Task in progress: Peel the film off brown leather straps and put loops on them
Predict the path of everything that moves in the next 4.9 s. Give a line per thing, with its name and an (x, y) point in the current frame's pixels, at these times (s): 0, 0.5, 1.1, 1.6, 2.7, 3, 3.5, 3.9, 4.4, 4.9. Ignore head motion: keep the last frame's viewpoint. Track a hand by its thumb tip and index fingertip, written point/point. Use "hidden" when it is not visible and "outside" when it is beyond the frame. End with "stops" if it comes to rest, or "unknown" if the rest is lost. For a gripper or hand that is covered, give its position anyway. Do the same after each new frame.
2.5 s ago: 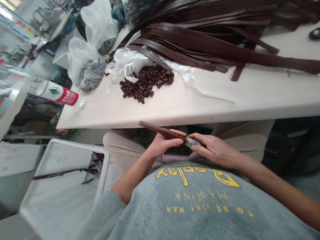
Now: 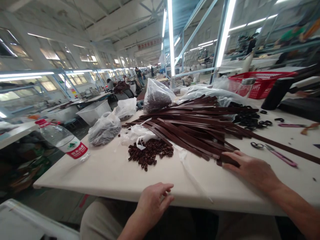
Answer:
brown leather strap: (200, 145) (205, 147) (221, 186) (235, 209) (202, 233) outside outside outside (197, 239) outside
left hand: (171, 197)/(175, 187) (198, 199)/(198, 188) (183, 156)/(182, 155) (176, 204)/(176, 202) (172, 217)/(172, 213) (176, 222)/(175, 218) (170, 224)/(167, 209) (177, 228)/(172, 210) (184, 227)/(177, 208) outside
right hand: (225, 160)/(224, 154) (228, 163)/(228, 164) (279, 228)/(276, 226) (299, 233)/(294, 225) (198, 233)/(198, 237) (191, 229)/outside (200, 211)/(198, 212) (191, 234)/(189, 230) (186, 235)/(184, 233) outside

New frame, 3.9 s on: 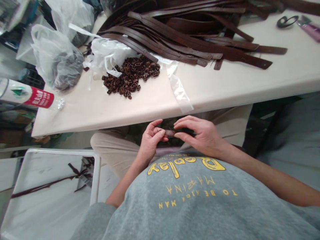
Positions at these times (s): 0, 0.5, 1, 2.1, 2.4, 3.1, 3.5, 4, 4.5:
brown leather strap: (193, 138) (182, 131) (183, 139) (205, 118) (205, 108) (195, 121) (194, 121) (178, 124) (179, 127)
small brown leather loop: hidden hidden hidden (129, 81) (152, 96) (173, 115) (178, 116) hidden hidden
left hand: (165, 129)/(161, 120) (171, 128)/(166, 118) (172, 140)/(174, 137) (130, 81)/(131, 78) (150, 92)/(152, 91) (171, 112)/(173, 108) (178, 121)/(178, 115) (171, 121)/(172, 118) (164, 120)/(165, 117)
right hand: (177, 130)/(175, 128) (173, 131)/(172, 131) (175, 137)/(175, 140) (191, 118)/(189, 119) (191, 106)/(189, 109) (180, 118)/(179, 121) (181, 121)/(179, 123) (176, 126)/(177, 129) (178, 131)/(180, 130)

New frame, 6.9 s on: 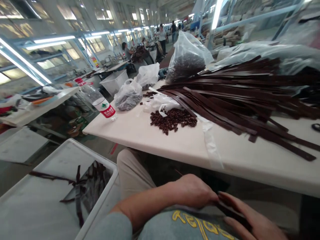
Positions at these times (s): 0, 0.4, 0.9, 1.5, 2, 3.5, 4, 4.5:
brown leather strap: (235, 215) (210, 194) (209, 195) (214, 192) (219, 196) (233, 175) (276, 197) (281, 213)
clear plastic film sleeve: (211, 143) (211, 143) (211, 143) (211, 143) (211, 143) (222, 157) (221, 145) (223, 149)
left hand: (214, 204)/(212, 204) (161, 143)/(156, 133) (167, 150)/(161, 133) (191, 163)/(187, 139) (199, 155)/(194, 136) (224, 184)/(222, 184) (229, 154)/(218, 157) (235, 160)/(229, 163)
right hand: (225, 213)/(220, 197) (218, 205)/(212, 202) (211, 200)/(207, 204) (217, 196)/(208, 193) (223, 200)/(213, 200) (224, 169)/(221, 173) (274, 196)/(268, 198) (275, 201)/(262, 200)

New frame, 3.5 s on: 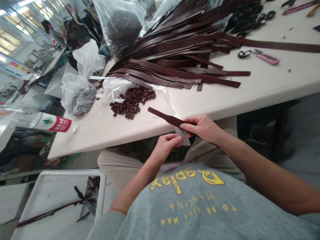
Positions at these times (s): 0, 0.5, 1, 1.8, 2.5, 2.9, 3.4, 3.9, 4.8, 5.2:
brown leather strap: (187, 127) (213, 129) (218, 138) (193, 126) (207, 124) (212, 141) (208, 136) (210, 148) (195, 151) (190, 151)
clear plastic film sleeve: (176, 117) (168, 108) (171, 111) (178, 120) (168, 109) (168, 104) (179, 113) (191, 121) (179, 131) (174, 136)
left hand: (183, 138)/(184, 138) (176, 113)/(173, 118) (181, 116)/(182, 119) (167, 155)/(164, 161) (176, 115)/(176, 119) (172, 107)/(175, 111) (192, 124)/(192, 127) (206, 142)/(205, 145) (193, 144)/(197, 139) (185, 142)/(190, 138)
right hand: (179, 126)/(180, 130) (211, 129)/(210, 132) (211, 133)/(208, 135) (176, 119)/(181, 122) (199, 119)/(198, 121) (209, 142)/(208, 143) (199, 134)/(197, 135) (204, 150)/(203, 159) (194, 153)/(194, 159) (190, 153)/(192, 159)

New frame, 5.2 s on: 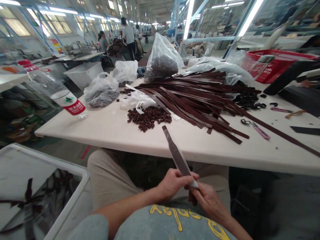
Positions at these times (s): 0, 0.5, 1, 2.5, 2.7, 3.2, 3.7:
brown leather strap: (191, 183) (189, 179) (185, 178) (190, 177) (189, 176) (207, 184) (206, 185)
clear plastic film sleeve: (181, 163) (183, 169) (183, 174) hidden hidden (223, 191) (224, 190)
left hand: (193, 173)/(195, 171) (183, 167)/(184, 160) (171, 157)/(173, 154) (173, 168)/(173, 161) (172, 169)/(171, 159) (175, 168)/(172, 156) (175, 174)/(177, 170)
right hand: (190, 187)/(187, 194) (189, 184)/(187, 191) (186, 184)/(185, 192) (191, 176)/(190, 179) (190, 174)/(187, 175) (176, 171)/(175, 169) (181, 173)/(178, 173)

